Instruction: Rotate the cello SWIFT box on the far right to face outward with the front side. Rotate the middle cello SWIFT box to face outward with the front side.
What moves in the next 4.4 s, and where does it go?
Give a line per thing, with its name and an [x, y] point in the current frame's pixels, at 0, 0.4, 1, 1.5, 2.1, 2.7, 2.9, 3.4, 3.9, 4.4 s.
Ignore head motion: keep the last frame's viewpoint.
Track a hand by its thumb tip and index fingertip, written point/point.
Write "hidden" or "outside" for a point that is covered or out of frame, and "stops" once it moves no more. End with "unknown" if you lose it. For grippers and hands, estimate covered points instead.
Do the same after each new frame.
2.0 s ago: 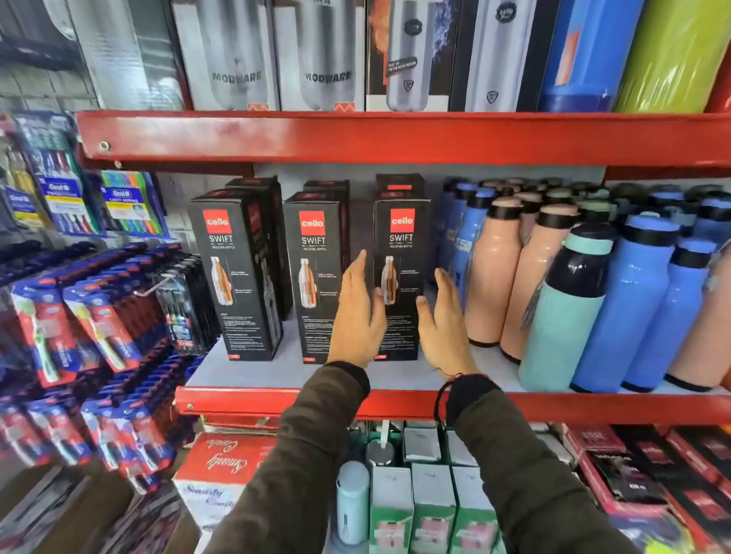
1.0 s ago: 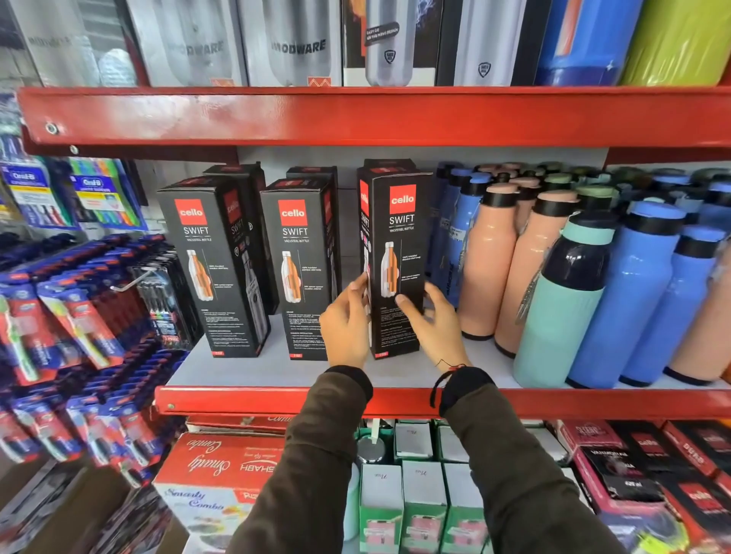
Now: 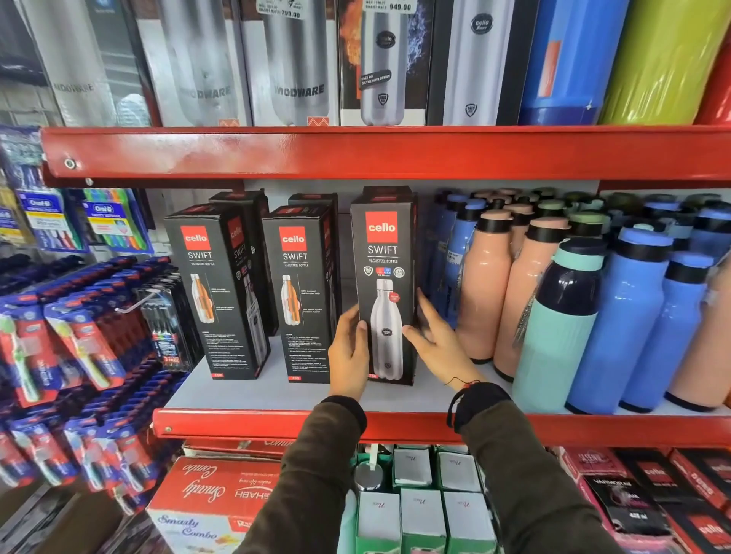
left hand: [363, 326]/[361, 310] [367, 332]/[366, 312] [364, 332]/[363, 312] [366, 332]/[364, 311] [318, 322]/[316, 304] [268, 320]/[280, 311] [251, 315]/[279, 307] [255, 317]/[265, 300] [273, 321]/[278, 307] [273, 325]/[275, 310]
right hand: [401, 329]/[413, 289] [411, 332]/[415, 295] [413, 335]/[417, 302] [411, 335]/[418, 304] [382, 329]/[378, 314] [322, 333]/[331, 314] [296, 335]/[317, 311] [282, 337]/[315, 308] [306, 331]/[326, 293] [315, 334]/[325, 300]

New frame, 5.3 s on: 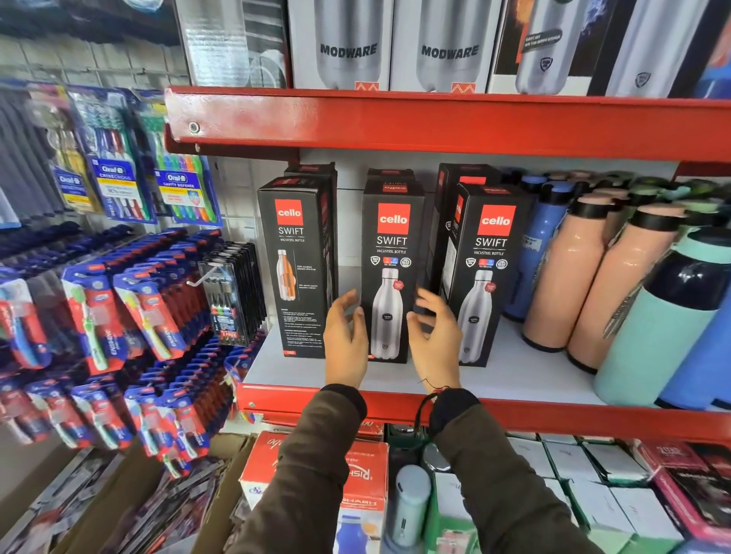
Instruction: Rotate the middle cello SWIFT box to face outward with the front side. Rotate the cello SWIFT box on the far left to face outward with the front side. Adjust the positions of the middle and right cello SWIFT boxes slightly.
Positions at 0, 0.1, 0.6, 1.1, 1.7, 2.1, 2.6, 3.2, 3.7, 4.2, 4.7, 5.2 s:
black cello SWIFT bottle box: [297, 270] [297, 270] [297, 270] [304, 270] [300, 265] [288, 265] [299, 269] [298, 275] [291, 285] [289, 287] [283, 289] [283, 289]
left hand: [358, 309]/[354, 293] [349, 310]/[348, 293] [270, 295]/[267, 279] [248, 297]/[279, 291] [263, 291]/[268, 281] [263, 297]/[275, 287] [272, 300]/[281, 289] [270, 308]/[278, 297] [259, 327]/[264, 316] [260, 337]/[260, 323] [353, 321]/[350, 289] [367, 294]/[364, 292]
right hand: [411, 317]/[417, 292] [410, 314]/[415, 293] [332, 314]/[339, 291] [292, 321]/[319, 288] [282, 316]/[319, 275] [299, 309]/[321, 271] [307, 309]/[321, 276] [310, 313]/[325, 288] [308, 331]/[321, 305] [311, 337]/[325, 309] [409, 315]/[427, 294] [409, 316]/[414, 302]

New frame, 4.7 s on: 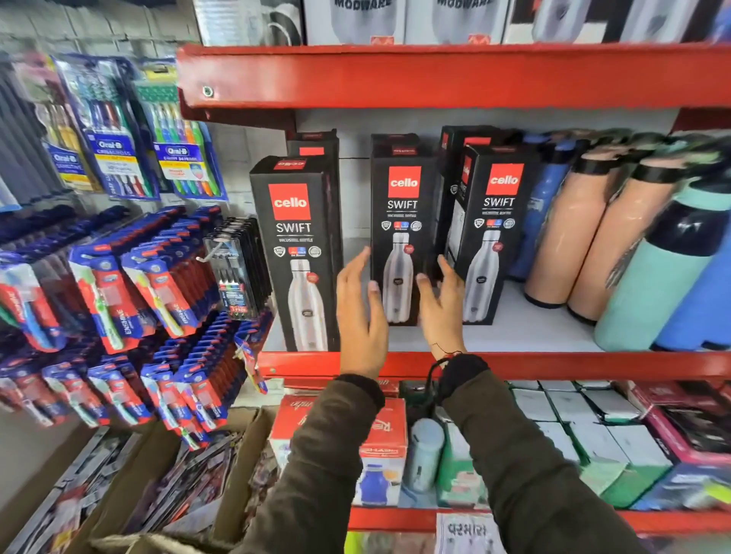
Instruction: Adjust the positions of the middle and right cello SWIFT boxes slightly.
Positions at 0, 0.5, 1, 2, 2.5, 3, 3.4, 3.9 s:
black cello SWIFT bottle box: [490, 236] [490, 236] [490, 236] [490, 236] [490, 236] [483, 239] [490, 250] [501, 260]
black cello SWIFT bottle box: [401, 238] [400, 237] [402, 252] [408, 260] stops
left hand: [371, 283]/[366, 253] [379, 259]/[374, 258] [379, 279]/[372, 274] [384, 313]/[376, 292] [489, 289]/[470, 261] [459, 279]/[457, 278] [459, 293]/[457, 289] [467, 311]/[462, 304]
right hand: [421, 277]/[437, 257] [421, 279]/[423, 266] [427, 296]/[427, 283] [466, 303]/[464, 291] [507, 282]/[512, 266] [497, 281]/[498, 270] [505, 294]/[509, 280] [518, 313]/[514, 300]

